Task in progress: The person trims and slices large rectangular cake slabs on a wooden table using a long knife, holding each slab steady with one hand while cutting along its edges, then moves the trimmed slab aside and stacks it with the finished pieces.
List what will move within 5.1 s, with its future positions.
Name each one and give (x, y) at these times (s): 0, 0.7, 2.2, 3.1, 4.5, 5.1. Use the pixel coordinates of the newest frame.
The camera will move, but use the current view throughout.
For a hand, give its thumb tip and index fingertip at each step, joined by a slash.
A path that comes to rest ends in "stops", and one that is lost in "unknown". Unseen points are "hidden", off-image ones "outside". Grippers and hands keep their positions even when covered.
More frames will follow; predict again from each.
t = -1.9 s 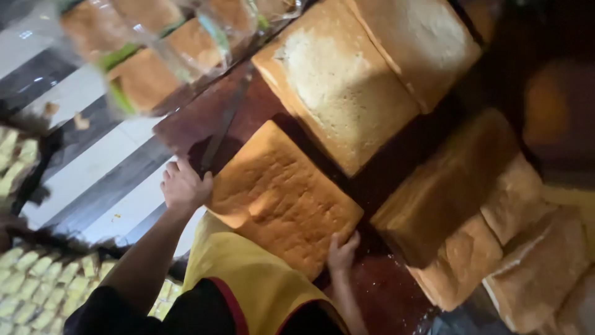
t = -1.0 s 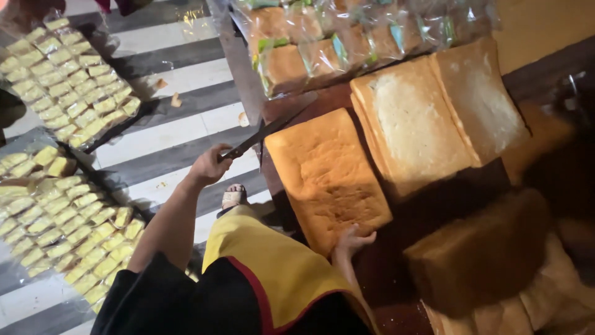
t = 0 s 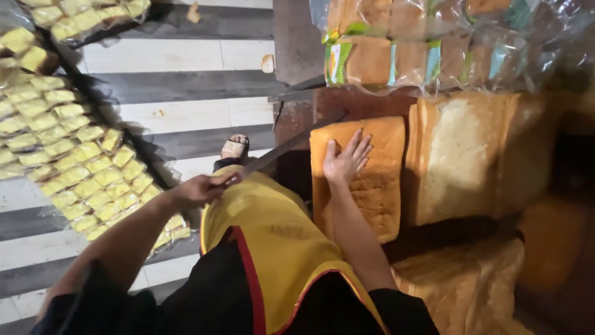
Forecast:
long serrated knife with dark handle: (279, 151) (280, 160) (303, 148) (309, 150) (296, 163) (304, 160)
left hand: (221, 194)/(237, 173) (240, 185)/(254, 166) (295, 156)/(304, 143) (295, 161)/(309, 148) (269, 175)/(287, 159) (287, 173)/(302, 155)
right hand: (330, 141)/(361, 129) (331, 136)/(363, 125) (340, 137)/(365, 120) (366, 130)/(398, 119) (366, 129)/(393, 115) (362, 124)/(387, 110)

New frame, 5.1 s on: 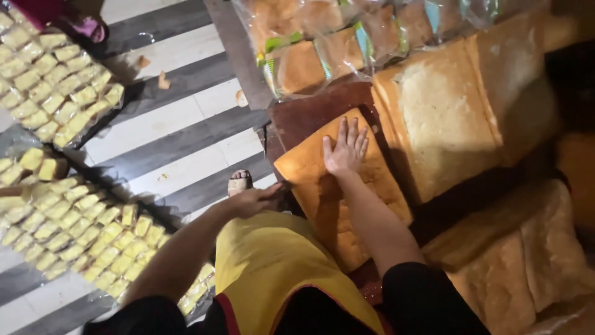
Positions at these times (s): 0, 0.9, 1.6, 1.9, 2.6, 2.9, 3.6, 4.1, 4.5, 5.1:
long serrated knife with dark handle: (283, 189) (296, 192) (276, 201) (290, 188) (293, 202) (294, 196) (293, 205) (293, 209) (295, 204) (295, 211)
golden-brown rectangular cake slab: (344, 188) (348, 186) (349, 181) (345, 182) (353, 188) (357, 187) (350, 185) (344, 179) stops
left hand: (269, 206)/(280, 184) (285, 205)/(295, 187) (237, 237)/(245, 214) (285, 195)/(290, 180) (281, 211)/(290, 196) (286, 204)/(296, 189) (280, 217)/(291, 200) (285, 223)/(294, 206) (290, 221)/(299, 206) (289, 221)/(297, 202)
right hand: (325, 139)/(344, 118) (325, 162)/(347, 141) (301, 193)/(324, 169) (300, 191)/(317, 169) (304, 195)/(320, 174) (305, 194)/(319, 174) (304, 192)/(315, 172) (303, 189)/(313, 169) (303, 187)/(313, 167) (302, 201)/(314, 180)

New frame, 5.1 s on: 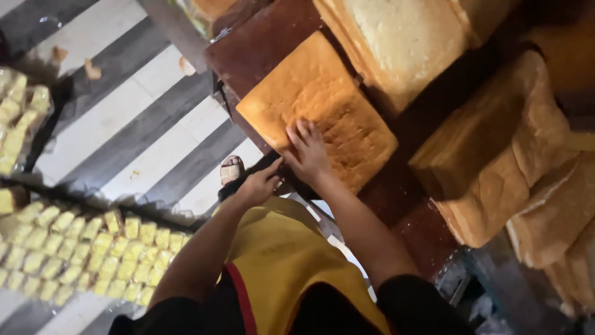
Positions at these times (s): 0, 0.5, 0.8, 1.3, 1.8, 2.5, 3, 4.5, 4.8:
long serrated knife with dark handle: (281, 165) (276, 177) (279, 175) (278, 189) (282, 188) (286, 174) (282, 172) (286, 179) (277, 184)
golden-brown rectangular cake slab: (317, 115) (318, 122) (314, 122) (314, 118) (314, 115) (326, 119) (331, 127) (320, 137) (322, 133)
left hand: (278, 177)/(280, 156) (258, 204)/(264, 180) (270, 195)/(271, 175) (261, 231)/(263, 210) (269, 221)/(271, 198) (283, 186)/(288, 165) (276, 184)/(280, 167) (280, 188)/(289, 171) (257, 202)/(268, 184)
right hand: (284, 152)/(289, 126) (304, 179)/(314, 156) (299, 178)/(305, 153) (299, 168)/(301, 146) (299, 167)/(299, 146) (300, 170)/(302, 150) (303, 179)/(303, 157) (347, 173)/(374, 167) (352, 170)/(377, 166)

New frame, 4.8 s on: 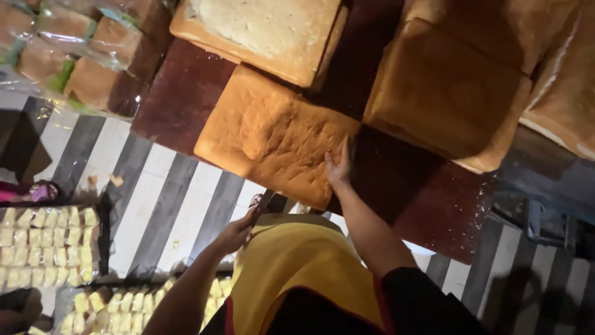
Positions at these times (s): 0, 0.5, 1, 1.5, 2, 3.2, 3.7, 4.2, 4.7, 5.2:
long serrated knife with dark handle: (264, 202) (267, 199) (264, 201) (265, 202) (259, 202) (266, 184) (259, 196) (259, 201) (266, 195) (265, 188)
golden-brown rectangular cake slab: (276, 136) (275, 134) (271, 135) (269, 133) (255, 138) (248, 132) (253, 139) (261, 148) (267, 138) (266, 130)
left hand: (251, 227)/(257, 206) (256, 221)/(263, 202) (248, 221)/(256, 199) (252, 222)/(262, 201) (248, 217)/(259, 197) (260, 198)/(267, 186) (256, 198)/(261, 196) (258, 208)/(259, 212) (265, 196)/(271, 192) (268, 183)/(264, 196)
right hand: (326, 152)/(347, 135) (324, 153)/(348, 132) (338, 139)/(355, 130) (337, 137)/(351, 126) (326, 130)/(345, 122) (320, 126)/(333, 113) (318, 130)/(329, 115) (322, 131)/(333, 116) (310, 166)/(321, 146) (291, 186)/(303, 157)

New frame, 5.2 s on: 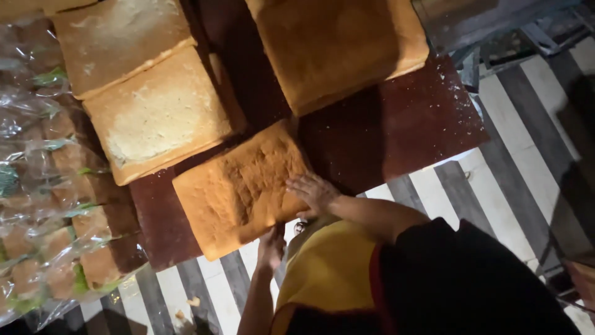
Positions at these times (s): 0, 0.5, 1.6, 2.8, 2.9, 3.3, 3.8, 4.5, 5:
long serrated knife with dark handle: (280, 230) (282, 229) (284, 216) (312, 174) (310, 176) (286, 235) (268, 213) (176, 226) (176, 226)
golden-brown rectangular cake slab: (244, 188) (245, 187) (234, 177) (213, 195) (212, 198) (214, 200) (217, 208) (268, 181) (267, 206)
left hand: (280, 224)/(284, 236) (274, 226)/(281, 235) (285, 225)/(291, 225) (301, 229)/(295, 208) (301, 239)/(299, 209) (264, 274)/(269, 255) (261, 255)/(261, 235) (205, 246)/(189, 244) (213, 218)/(213, 214)
right hand: (297, 215)/(289, 185) (296, 214)/(285, 189) (287, 201)/(278, 182) (276, 208)/(263, 195) (276, 208)/(263, 196) (279, 205)/(264, 198) (300, 151)/(293, 148) (322, 161)/(326, 161) (330, 194)/(333, 185)

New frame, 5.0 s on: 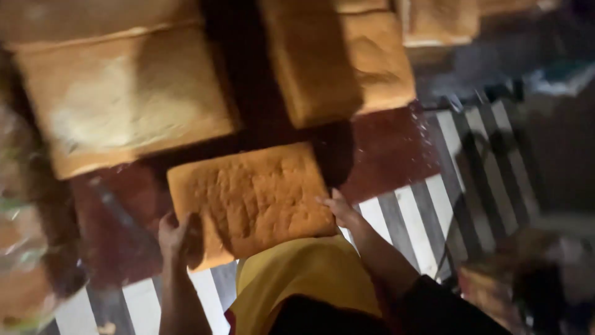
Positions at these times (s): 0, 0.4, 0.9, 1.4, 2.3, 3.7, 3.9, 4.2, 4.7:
long serrated knife with dark handle: (127, 221) (127, 221) (127, 221) (127, 221) (169, 217) (100, 200) (31, 185) (83, 170) (167, 259)
golden-brown rectangular cake slab: (251, 205) (286, 199) (377, 159) (385, 148) (388, 169) stops
cake slab with one pale face and one golden face: (125, 98) (125, 98) (125, 98) (125, 98) (125, 98) (211, 202) (229, 208) (227, 208) (217, 211)
left hand: (191, 214)/(187, 210) (243, 201)/(242, 202) (337, 154)/(323, 144) (332, 153)/(314, 146) (202, 252)/(172, 255) (147, 263)/(158, 249) (122, 255)/(126, 229) (148, 215)/(148, 198) (175, 264)/(170, 253)
right hand: (317, 196)/(317, 188) (347, 197)/(348, 188) (423, 160)/(419, 157) (426, 147)/(425, 141) (258, 211)/(251, 208) (318, 162)/(311, 155) (346, 131)/(333, 131) (304, 151)/(301, 153) (282, 199)/(283, 192)

